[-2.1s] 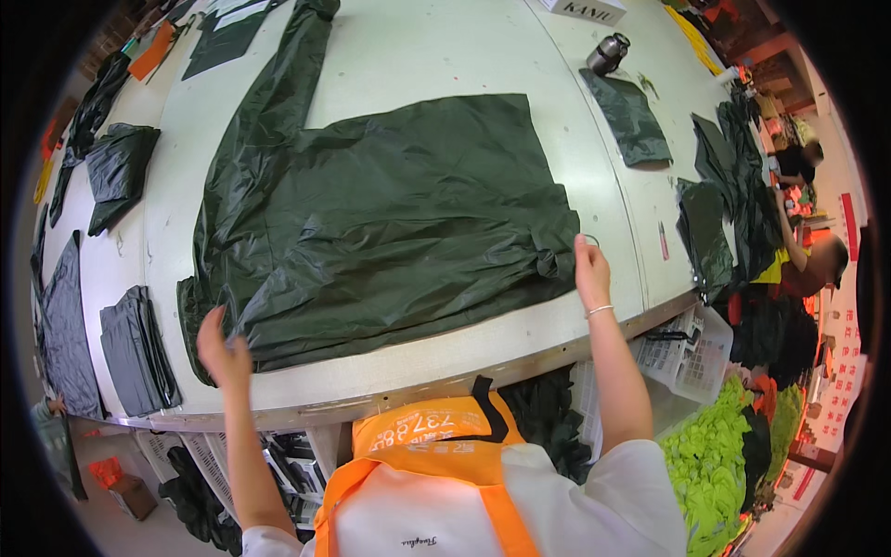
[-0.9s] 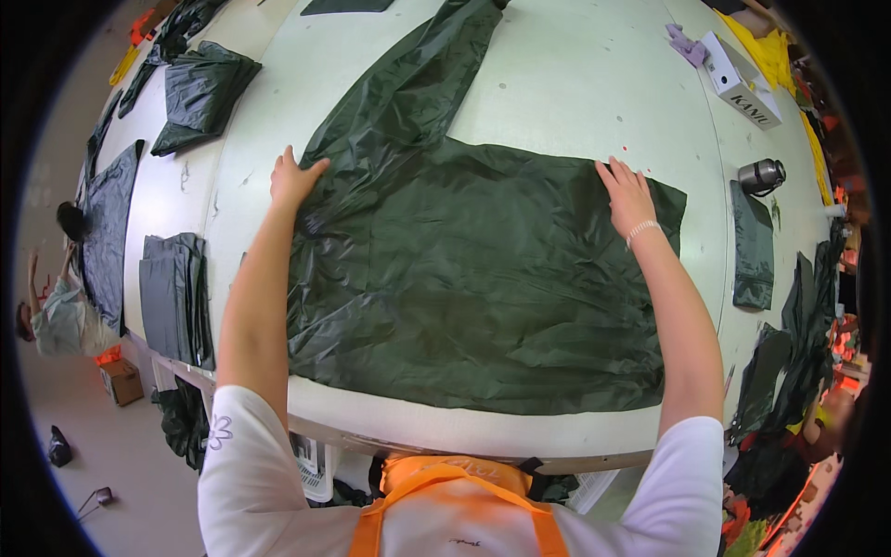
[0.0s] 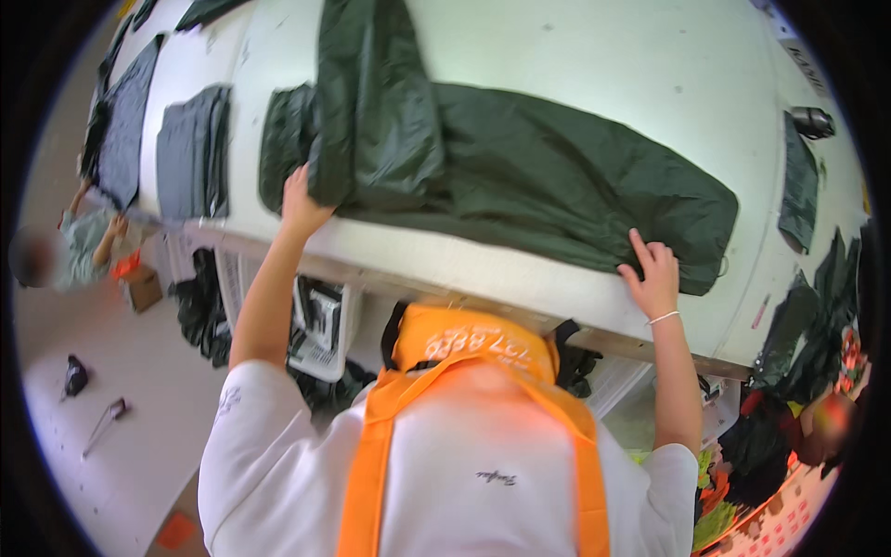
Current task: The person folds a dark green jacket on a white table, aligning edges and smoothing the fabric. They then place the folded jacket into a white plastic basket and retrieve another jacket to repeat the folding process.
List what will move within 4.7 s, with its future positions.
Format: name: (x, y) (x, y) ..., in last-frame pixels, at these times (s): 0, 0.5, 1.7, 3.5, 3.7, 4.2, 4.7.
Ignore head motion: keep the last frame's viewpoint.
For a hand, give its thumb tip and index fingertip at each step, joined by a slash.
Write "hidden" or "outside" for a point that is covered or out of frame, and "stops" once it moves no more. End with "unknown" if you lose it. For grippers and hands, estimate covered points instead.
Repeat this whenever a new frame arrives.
dark green jacket: (487, 167) (457, 209) (480, 232) (526, 194) (514, 200) (445, 180) (439, 183)
left hand: (333, 190)/(321, 171) (353, 257)/(350, 215) (304, 152)/(308, 150) (599, 249)/(620, 200) (596, 240)/(615, 191) (493, 139)/(500, 158) (490, 165)/(488, 164)
right hand: (625, 267)/(633, 232) (547, 44)/(544, 38) unknown

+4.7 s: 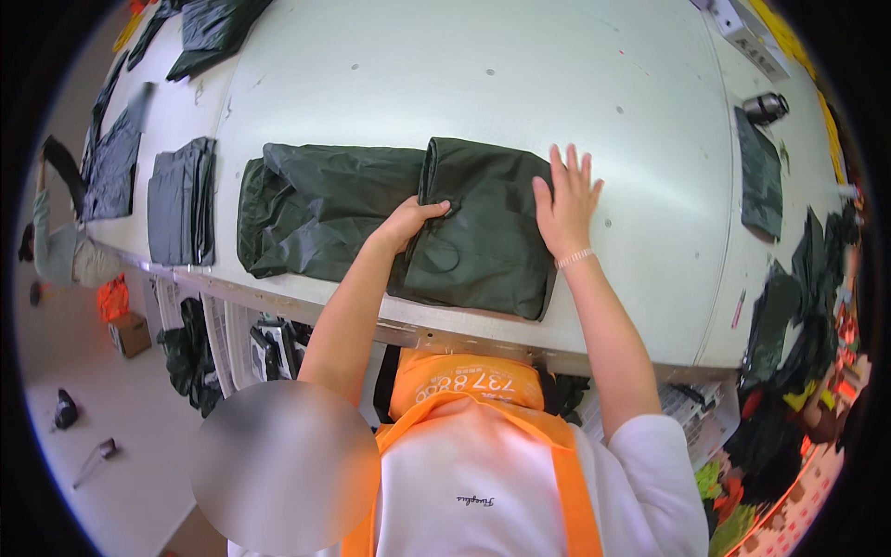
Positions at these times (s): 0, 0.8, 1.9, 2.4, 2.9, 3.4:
dark green jacket: (404, 223) (330, 205) (325, 172) (346, 220) stops
left hand: (449, 203)/(450, 203) (401, 255)/(404, 179) (335, 166)/(368, 162) (325, 179)/(332, 176) (342, 159)/(341, 178) (256, 208)/(226, 194)
right hand: (535, 182)/(551, 148) (416, 241)/(424, 191) (391, 132)/(392, 139) (492, 192)/(521, 174) (398, 224)/(397, 177) (410, 239)/(406, 191)

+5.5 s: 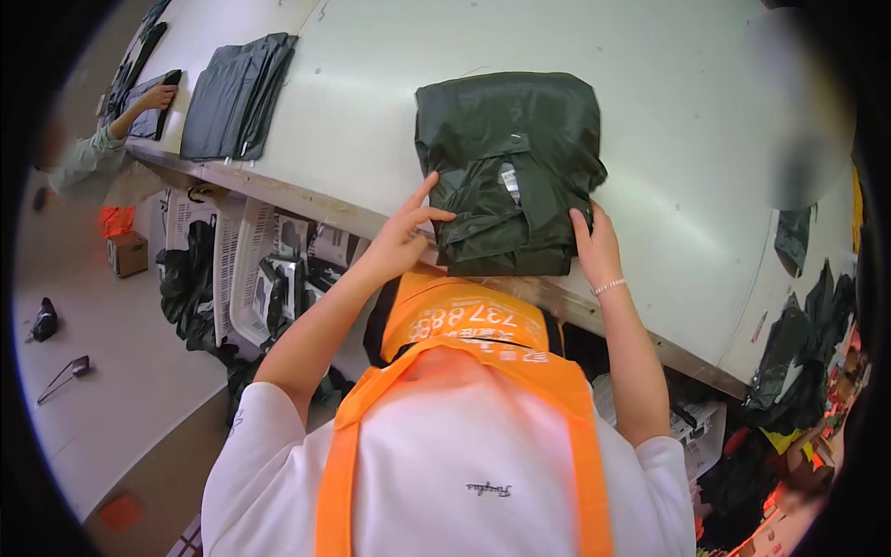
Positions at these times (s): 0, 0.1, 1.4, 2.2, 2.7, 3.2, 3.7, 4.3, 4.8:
dark green jacket: (510, 170) (503, 182) (504, 178) (494, 188) (494, 193) (405, 96) (365, 64) (374, 67) (621, 239)
dark green packaging pouch with printed front: (232, 100) (232, 100) (232, 100) (232, 100) (232, 100) (232, 100) (232, 100) (224, 99) (464, 108)
left hand: (423, 239)/(451, 223) (418, 240)/(440, 226) (498, 237)/(502, 170) (453, 223)/(418, 191) (447, 244)/(421, 225) (399, 156)/(372, 143) (347, 143)/(350, 132) (262, 110)/(257, 92) (479, 176)/(481, 154)
right hand: (568, 202)/(583, 192) (563, 221)/(582, 208) (553, 182)/(619, 161) (551, 198)/(597, 205) (534, 214)/(576, 201) (398, 134)/(409, 78) (362, 104)/(372, 65) (381, 102)/(387, 64) (590, 262)/(616, 253)

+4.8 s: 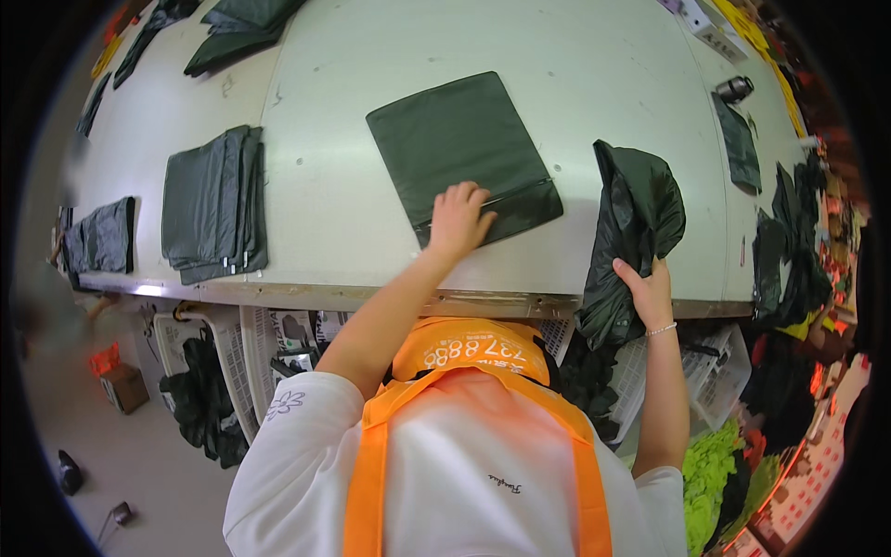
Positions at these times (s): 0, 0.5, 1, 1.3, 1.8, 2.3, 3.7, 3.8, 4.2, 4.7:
dark green jacket: (631, 234) (496, 264) (498, 217) (524, 239) (516, 280) (531, 228) (469, 203) (468, 200) (480, 168) (505, 135)
dark green packaging pouch with printed front: (462, 160) (468, 149) (497, 134) (484, 149) (468, 164) (560, 143) (472, 126) (474, 124) (474, 121) (500, 116)
left hand: (490, 217)/(486, 197) (483, 182)/(480, 178) (435, 208)/(430, 205) (491, 258)/(487, 259) (553, 230)/(547, 225) (481, 227)/(492, 171) (461, 213)/(461, 205) (461, 209)/(461, 200) (464, 211)/(465, 210) (502, 154)/(560, 143)
right hand: (616, 261)/(628, 245) (533, 333)/(529, 280) (510, 246)/(519, 214) (523, 229)/(534, 208) (501, 236)/(502, 213) (565, 180)/(588, 157) (455, 177)/(469, 157) (454, 169)/(466, 153) (504, 212)/(499, 201) (512, 186)/(501, 184)

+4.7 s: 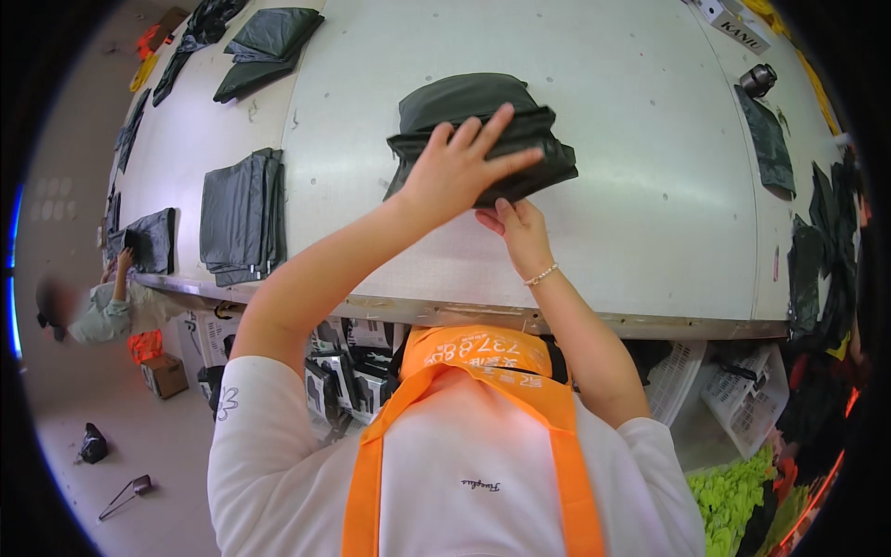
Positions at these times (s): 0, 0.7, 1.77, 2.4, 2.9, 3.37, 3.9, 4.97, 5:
dark green jacket: (484, 150) (498, 154) (525, 169) (554, 182) (557, 203) hidden hidden hidden hidden
dark green packaging pouch with printed front: (473, 132) (481, 130) (488, 152) (496, 152) (507, 170) (503, 187) (479, 244) (477, 227) (475, 228)
left hand: (480, 169)/(535, 154) (526, 166)/(548, 139) (500, 191)/(535, 158) (523, 208)/(552, 195) (543, 208)/(563, 205) (551, 236)/(569, 216) (524, 225)/(528, 195) (556, 265)/(542, 204) (555, 263)/(543, 205)
right hand: (499, 201)/(489, 199) (507, 207)/(498, 214) (530, 218)/(533, 219) (565, 218)/(582, 210) (526, 269)/(529, 260) (529, 278)/(534, 280) (553, 239)/(558, 211) (569, 251)/(574, 253) (567, 253)/(573, 255)

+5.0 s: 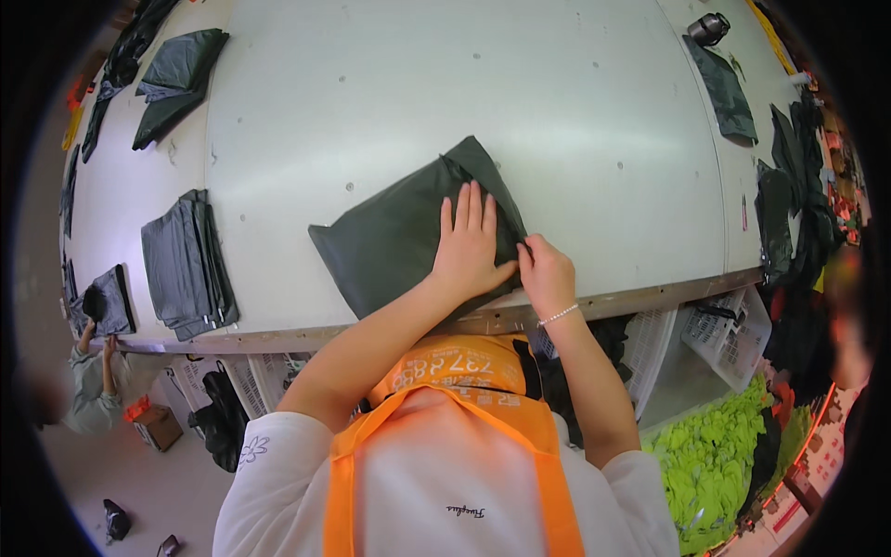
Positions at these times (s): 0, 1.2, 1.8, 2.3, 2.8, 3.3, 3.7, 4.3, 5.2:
dark green packaging pouch with printed front: (418, 237) (403, 243) (409, 237) (421, 240) (455, 235) (357, 447) (326, 454) (432, 463) hidden
left hand: (510, 259)/(488, 199) (461, 217)/(446, 170) (443, 158)/(439, 163) (448, 139)/(439, 145) (434, 256)/(385, 231) (383, 449)/(349, 448) (345, 475)/(329, 479) (490, 326)/(495, 304) (507, 280)/(525, 250)
right hand: (522, 247)/(528, 248) (465, 173)/(459, 164) (463, 168)/(459, 165) (515, 303)/(513, 291) (548, 238)/(560, 229) (423, 399)/(419, 367) (384, 443)/(380, 421) (538, 411)/(536, 412) (587, 357)/(594, 350)

